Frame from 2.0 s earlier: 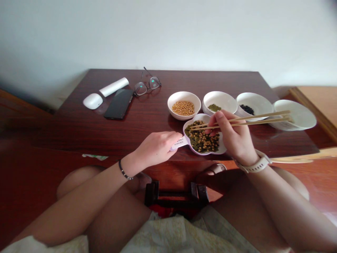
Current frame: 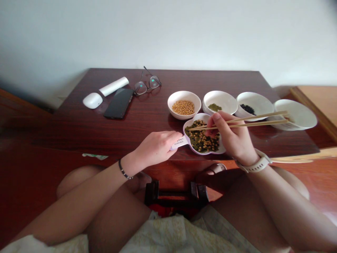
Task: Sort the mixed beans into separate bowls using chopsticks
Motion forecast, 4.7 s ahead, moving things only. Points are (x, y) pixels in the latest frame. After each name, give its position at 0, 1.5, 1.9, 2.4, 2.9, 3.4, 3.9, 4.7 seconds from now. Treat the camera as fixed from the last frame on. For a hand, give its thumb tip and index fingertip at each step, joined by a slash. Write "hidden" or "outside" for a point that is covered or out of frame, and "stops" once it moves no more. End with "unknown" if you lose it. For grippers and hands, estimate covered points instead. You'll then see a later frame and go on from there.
pair of wooden chopsticks: (237, 123) (236, 128) (238, 131) (239, 132) (240, 136) stops
right hand: (215, 115)/(209, 129) (208, 122)/(207, 133) (205, 123)/(206, 134) (205, 124)/(205, 133) (202, 128)/(204, 133) stops

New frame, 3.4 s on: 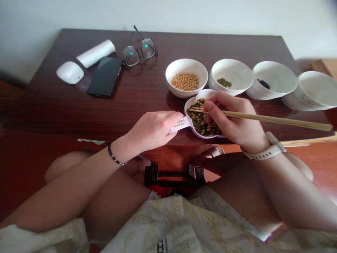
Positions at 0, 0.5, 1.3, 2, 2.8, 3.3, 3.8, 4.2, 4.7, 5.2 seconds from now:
pair of wooden chopsticks: (255, 117) (255, 118) (254, 118) (242, 116) (263, 114) (271, 103) (275, 99) (277, 99) (278, 99) (280, 99)
right hand: (206, 107)/(208, 114) (205, 108)/(207, 114) (206, 106)/(206, 114) (208, 105)/(208, 113) (208, 104)/(207, 115) (220, 94)/(213, 115) (225, 90)/(216, 116) (226, 89)/(216, 115) (228, 88)/(217, 115) (229, 88)/(217, 114)

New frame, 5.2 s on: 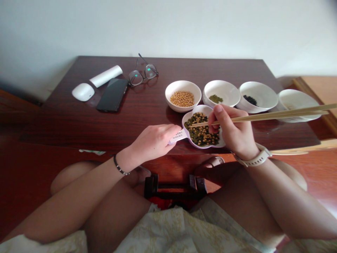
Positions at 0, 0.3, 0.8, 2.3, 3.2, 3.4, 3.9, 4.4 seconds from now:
pair of wooden chopsticks: (258, 117) (258, 116) (266, 112) (259, 100) (235, 101) (240, 99) (240, 100) (246, 102)
right hand: (217, 107)/(211, 127) (219, 106)/(211, 127) (233, 96)/(223, 119) (228, 93)/(217, 115) (202, 99)/(200, 117) (206, 96)/(203, 115) (208, 97)/(203, 115) (213, 101)/(207, 117)

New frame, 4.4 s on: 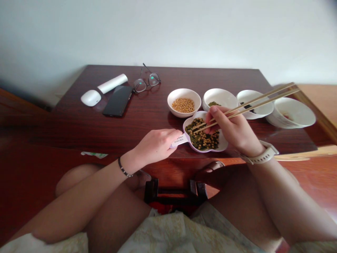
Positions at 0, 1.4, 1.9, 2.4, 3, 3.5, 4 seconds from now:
pair of wooden chopsticks: (242, 110) (263, 95) (250, 86) (240, 83) (242, 83) (239, 84) (236, 89)
yellow soybean: hidden (203, 109) (194, 103) (193, 101) hidden hidden hidden
right hand: (212, 108)/(207, 122) (242, 80)/(230, 101) (224, 74)/(213, 95) (213, 72)/(206, 94) (214, 74)/(205, 95) (212, 76)/(204, 95) (208, 82)/(201, 99)

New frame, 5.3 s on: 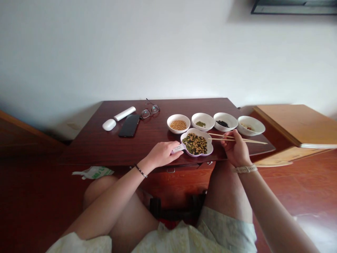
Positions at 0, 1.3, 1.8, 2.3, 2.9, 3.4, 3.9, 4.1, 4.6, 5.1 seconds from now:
pair of wooden chopsticks: (236, 138) (229, 140) (230, 141) (235, 144) (184, 130) (187, 134) (210, 137) (241, 136) (229, 134) (224, 135)
left hand: (182, 152)/(177, 151) (182, 152)/(177, 151) (183, 152)/(178, 150) (180, 147)/(179, 141) (212, 174)/(226, 166) (188, 161)/(193, 145) (171, 141)/(167, 148) (170, 141)/(166, 148) (173, 140)/(165, 150) (174, 141)/(167, 151)
right hand: (234, 129)/(228, 135) (229, 133)/(221, 137) (227, 133)/(220, 137) (225, 135)/(219, 139) (184, 128)/(178, 127) (185, 135)/(181, 132) (207, 138)/(200, 134) (241, 126)/(228, 131) (231, 125)/(225, 133) (228, 125)/(221, 134)

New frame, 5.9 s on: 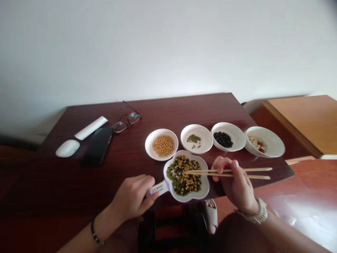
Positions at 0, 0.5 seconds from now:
pair of wooden chopsticks: (227, 173) (244, 188)
right hand: (234, 163)/(221, 176) (251, 178)/(228, 180)

